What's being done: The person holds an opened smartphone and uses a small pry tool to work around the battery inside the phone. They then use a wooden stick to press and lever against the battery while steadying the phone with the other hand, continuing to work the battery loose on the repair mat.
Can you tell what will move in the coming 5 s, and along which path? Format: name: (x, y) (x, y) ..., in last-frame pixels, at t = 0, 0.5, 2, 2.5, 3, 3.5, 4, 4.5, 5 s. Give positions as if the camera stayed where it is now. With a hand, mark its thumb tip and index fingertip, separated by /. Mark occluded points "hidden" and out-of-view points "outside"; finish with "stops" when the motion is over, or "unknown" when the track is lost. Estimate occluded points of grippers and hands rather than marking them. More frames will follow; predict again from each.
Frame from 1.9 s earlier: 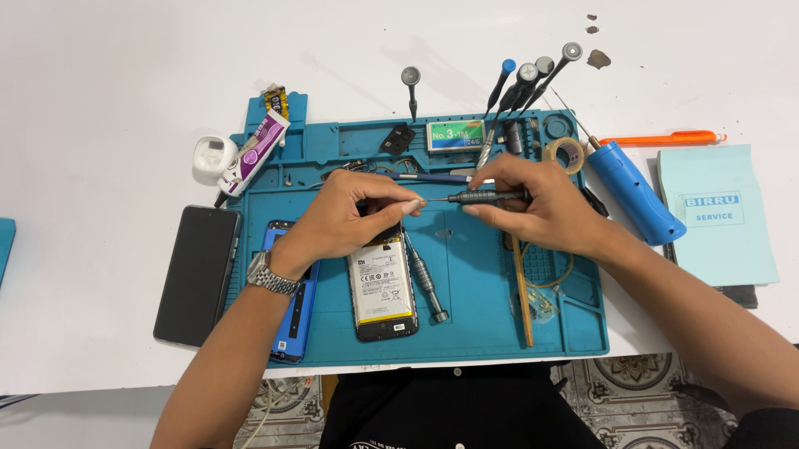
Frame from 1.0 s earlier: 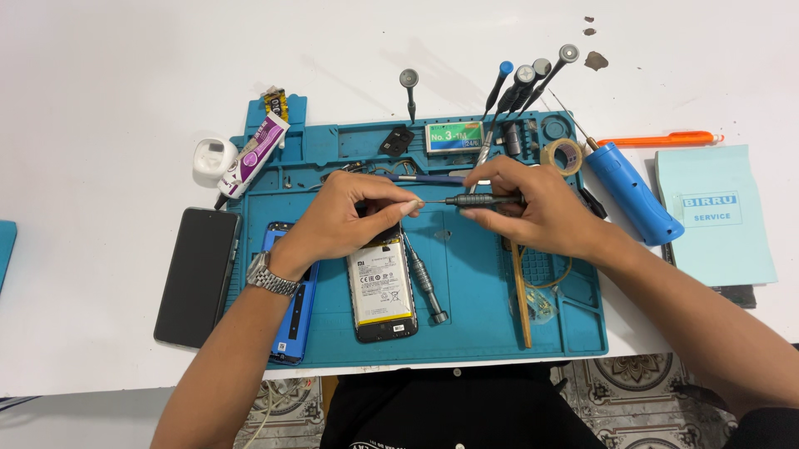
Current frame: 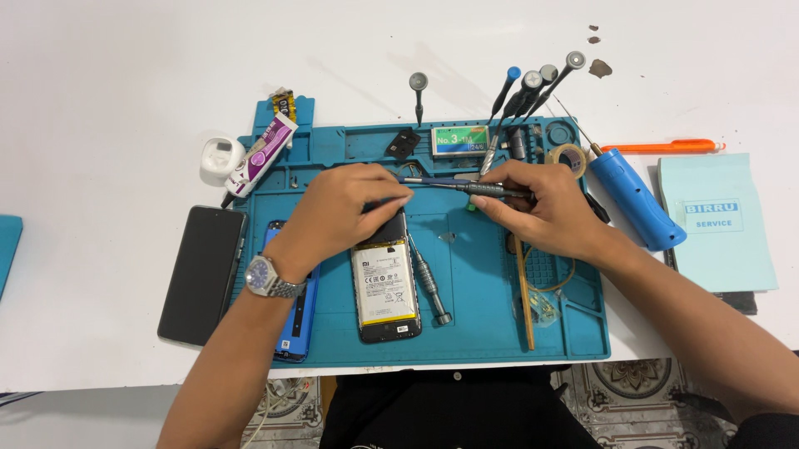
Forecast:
dark grey precision screwdriver: (487, 190) (489, 192) (463, 238) (486, 230) (489, 211) (481, 207) (480, 212) (488, 212) (470, 216)
blue phone back cover: (300, 309) (300, 309) (300, 309) (300, 309) (300, 309) (294, 311) (298, 310) (328, 300) (370, 290)
left hand: (401, 206)/(408, 197) (406, 203)/(414, 195) (401, 269)/(375, 206) (411, 298)/(408, 203) (349, 151)/(340, 139) (336, 235)/(308, 211) (335, 238)/(289, 204) (345, 213)/(330, 206) (388, 217)/(367, 202)
right hand: (480, 206)/(482, 195) (478, 208)/(479, 191) (486, 262)/(477, 247) (514, 212)/(508, 207) (473, 220)/(469, 191) (471, 219)/(469, 179) (472, 222)/(467, 183) (477, 220)/(469, 186) (462, 231)/(447, 196)

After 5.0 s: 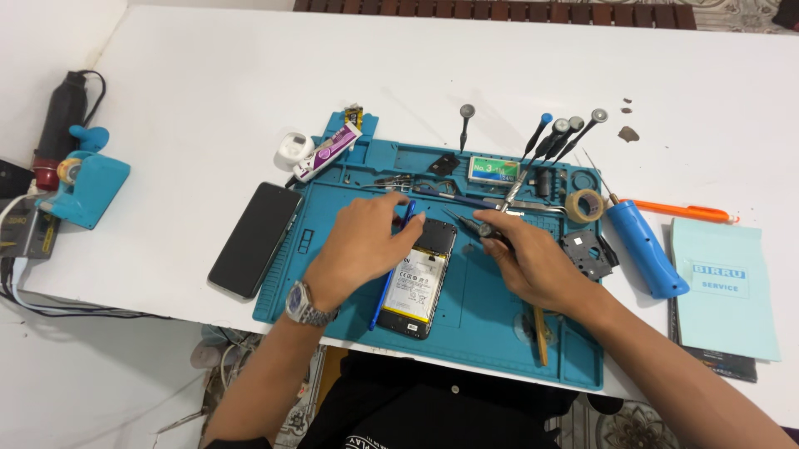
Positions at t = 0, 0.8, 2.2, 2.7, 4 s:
dark grey precision screwdriver: (492, 232) (526, 267) (484, 272) (493, 276) (497, 263)
wooden stick brush: (541, 328) (541, 332) (436, 256) (444, 260) (448, 238)
blue phone back cover: (393, 266) (342, 257) stops
left hand: (420, 219)/(403, 206) (401, 288)/(381, 259) (421, 221)/(423, 210) (428, 238)/(430, 221) (424, 266)/(423, 232)
right hand: (483, 245)/(475, 209) (525, 298)/(556, 294) (476, 279)/(458, 264) (475, 279)/(490, 280) (483, 272)/(459, 245)

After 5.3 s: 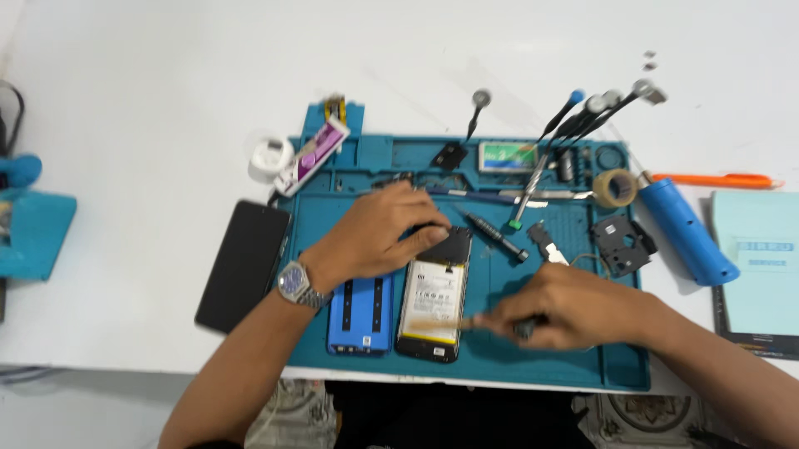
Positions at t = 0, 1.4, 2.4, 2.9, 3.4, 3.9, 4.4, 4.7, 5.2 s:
dark grey precision screwdriver: (527, 327) (545, 298) (513, 346) (510, 342) (510, 306) (521, 272) (522, 269) (503, 332) (517, 333)
wooden stick brush: (456, 324) (476, 291) (449, 343) (446, 341) (456, 293) (473, 243) (475, 249) (447, 321) (459, 341)
right hand: (502, 338)/(484, 328) (525, 317)/(508, 307) (498, 356)/(482, 346) (493, 351)/(485, 347) (497, 317)/(481, 308) (509, 281)/(486, 258) (504, 278)/(493, 260) (484, 332)/(472, 315) (499, 351)/(482, 335)

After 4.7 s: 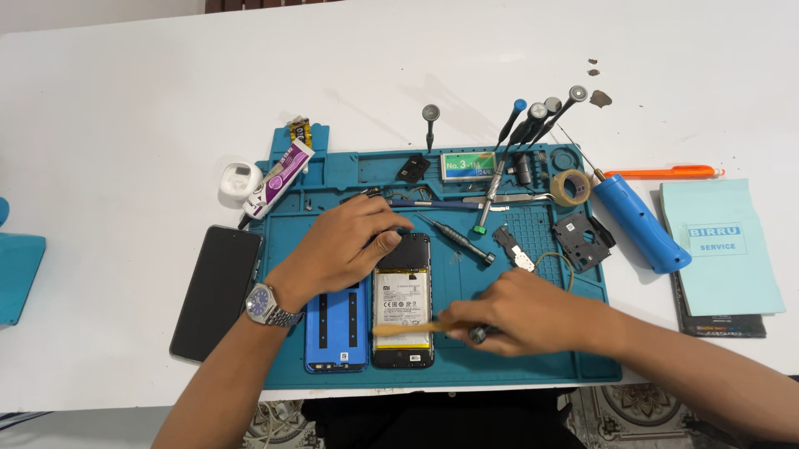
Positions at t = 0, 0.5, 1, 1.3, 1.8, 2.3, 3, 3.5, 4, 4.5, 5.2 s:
dark grey precision screwdriver: (479, 333) (493, 333) (497, 341) (516, 280) (522, 272) (511, 321) (520, 259) (513, 277) (496, 298) (483, 335) (491, 310)
wooden stick brush: (424, 327) (438, 346) (451, 366) (463, 301) (462, 288) (460, 357) (456, 271) (446, 285) (435, 309) (419, 348) (428, 297)
right hand: (461, 334)/(449, 319) (476, 352)/(460, 338) (484, 364)/(468, 353) (493, 306)/(480, 294) (493, 294)/(478, 285) (493, 351)/(486, 347) (485, 283)/(473, 275) (477, 298)/(470, 292) (464, 317)/(456, 309) (451, 352)/(439, 338) (459, 317)/(447, 294)

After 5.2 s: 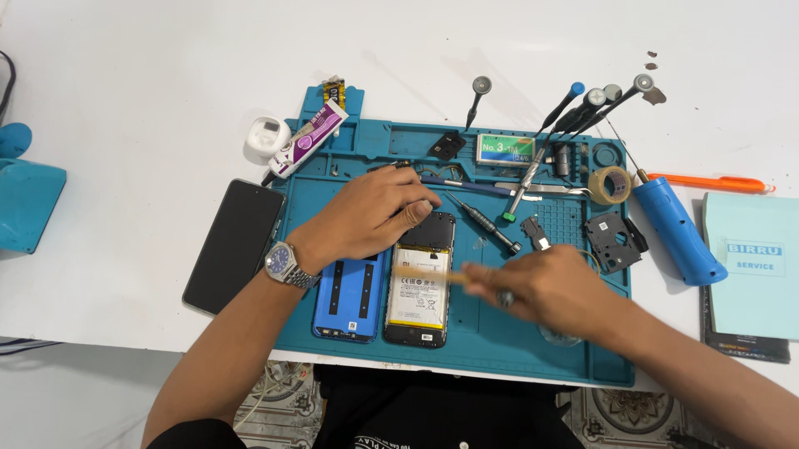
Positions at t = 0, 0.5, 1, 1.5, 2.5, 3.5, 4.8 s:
dark grey precision screwdriver: (507, 298) (508, 295) (503, 343) (500, 345) (509, 278) (536, 251) (535, 251)
wooden stick brush: (444, 277) (446, 278) (435, 340) (430, 341) (450, 253) (477, 220) (470, 232)
left hand: (433, 208)/(434, 205) (433, 210)/(434, 206) (434, 210)/(434, 206) (434, 211)/(435, 205) (428, 207)/(433, 166) (426, 211)/(437, 174) (426, 215)/(435, 193)
right hand: (473, 300)/(464, 277) (476, 303)/(467, 281) (471, 344)/(457, 325) (466, 347)/(451, 329) (480, 274)/(473, 250) (506, 248)/(496, 228) (500, 253)/(493, 243)

